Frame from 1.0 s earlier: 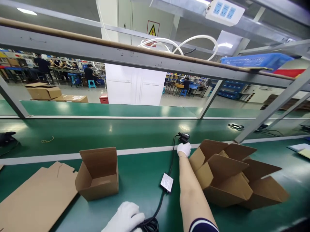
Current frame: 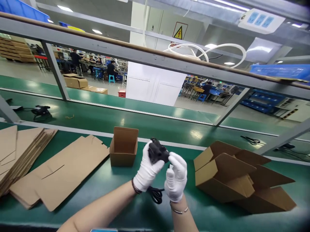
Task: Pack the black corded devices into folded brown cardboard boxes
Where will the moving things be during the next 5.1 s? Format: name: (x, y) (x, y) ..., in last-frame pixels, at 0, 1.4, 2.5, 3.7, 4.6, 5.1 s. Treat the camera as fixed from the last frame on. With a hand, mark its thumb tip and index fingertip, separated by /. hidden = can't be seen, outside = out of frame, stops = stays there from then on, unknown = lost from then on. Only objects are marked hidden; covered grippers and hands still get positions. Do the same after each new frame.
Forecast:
black corded device: (157, 152) (133, 162) hidden (153, 156) (133, 163) (135, 168)
right hand: (165, 170)/(167, 157) (143, 157)/(142, 157) unknown

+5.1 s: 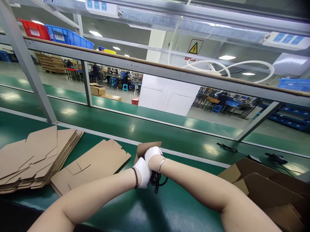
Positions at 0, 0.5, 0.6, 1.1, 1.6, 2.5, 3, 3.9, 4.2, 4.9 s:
black corded device: (155, 177) (154, 174) (152, 171) (142, 164) (142, 160) (141, 159) (139, 158) hidden hidden hidden
left hand: (152, 184)/(154, 178) (145, 181)/(146, 176) (141, 175)/(139, 171) (139, 169)/(147, 152) (139, 158)/(138, 159) (139, 154)/(137, 158) (135, 154)/(136, 148) (142, 160)/(130, 146) (141, 158)/(138, 153) (140, 162)/(137, 155)
right hand: (151, 162)/(150, 161) (148, 164)/(147, 165) (151, 167)/(149, 168) (144, 164)/(140, 160) (143, 156)/(141, 156) (139, 157)/(140, 153) (145, 162)/(139, 159) (158, 154)/(154, 155) (149, 164)/(146, 154) (147, 163)/(144, 154)

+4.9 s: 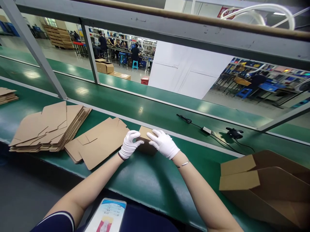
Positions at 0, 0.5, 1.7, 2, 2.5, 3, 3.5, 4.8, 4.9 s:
brown cardboard box: (147, 140) (145, 138) (162, 111) stops
brown cardboard box: (102, 142) (102, 142) (136, 142) (155, 162) (154, 151) (160, 153) (158, 151) (158, 125) (157, 126)
left hand: (142, 141)/(139, 135) (141, 140)/(139, 135) (130, 117)/(113, 98) (142, 137)/(144, 139) (150, 130)/(148, 120) (155, 138)/(159, 131) (151, 140)/(154, 146) (142, 135)/(134, 120) (148, 143)/(138, 128)
right hand: (150, 143)/(147, 135) (149, 147)/(147, 131) (149, 155)/(146, 140) (189, 156)/(183, 143) (170, 141)/(164, 132) (180, 153)/(172, 149) (175, 151)/(169, 152) (165, 140)/(175, 128) (167, 141)/(170, 130)

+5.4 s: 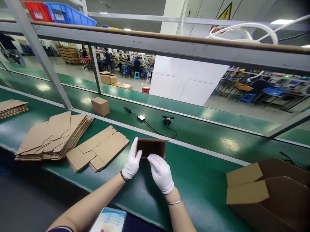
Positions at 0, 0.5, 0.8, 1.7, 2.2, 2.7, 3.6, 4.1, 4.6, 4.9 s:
brown cardboard box: (151, 150) (152, 141) (153, 141) (147, 138) stops
black corded device: (290, 159) (290, 159) (290, 159) (290, 159) (290, 159) (290, 159) (290, 159) (290, 159) (278, 146) (265, 147)
left hand: (141, 151)/(136, 138) (143, 149)/(140, 137) (142, 153)/(139, 141) (158, 194)/(161, 195) (159, 193)/(162, 195) (158, 192)/(162, 195) (160, 189)/(160, 192) (167, 169)/(168, 174) (160, 184)/(163, 183) (151, 163)/(153, 156)
right hand: (154, 165)/(149, 159) (161, 156)/(159, 154) (160, 158)/(158, 155) (159, 159)/(156, 155) (158, 159)/(156, 155) (159, 159)/(156, 155) (200, 151)/(207, 149) (217, 147)/(216, 147) (194, 150)/(194, 152) (171, 184)/(168, 182)

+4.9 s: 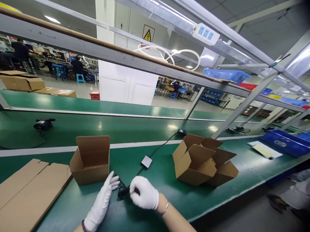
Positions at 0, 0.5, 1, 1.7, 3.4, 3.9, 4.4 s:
brown cardboard box: (91, 161) (91, 161) (91, 161) (91, 161) (91, 166) (98, 162) (93, 164)
black corded device: (181, 133) (175, 133) (165, 136) (123, 160) (52, 173) (58, 185) (108, 198)
left hand: (109, 184)/(112, 173) (129, 221)/(126, 228) (133, 179)/(134, 170) (119, 160)/(133, 156) (59, 162)/(62, 146) (70, 169)/(76, 152) (137, 186)/(140, 171)
right hand: (134, 195)/(131, 195) (157, 142)/(159, 140) (153, 132)/(151, 134) (158, 197)/(157, 204) (91, 149)/(90, 142) (81, 166)/(89, 163) (129, 183)/(130, 173)

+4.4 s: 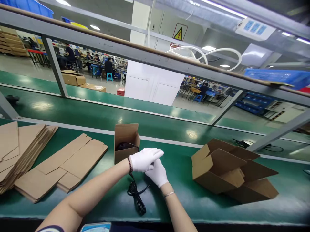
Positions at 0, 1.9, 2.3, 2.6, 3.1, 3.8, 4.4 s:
black corded device: (138, 168) (132, 151) (130, 151) (123, 149) (122, 149) (124, 147) (125, 143)
right hand: (148, 168)/(149, 161) (123, 145)/(125, 145) (123, 150)/(123, 149) (135, 149)/(131, 143) (118, 147)/(125, 147) (126, 140)/(126, 140) (131, 144)/(130, 143)

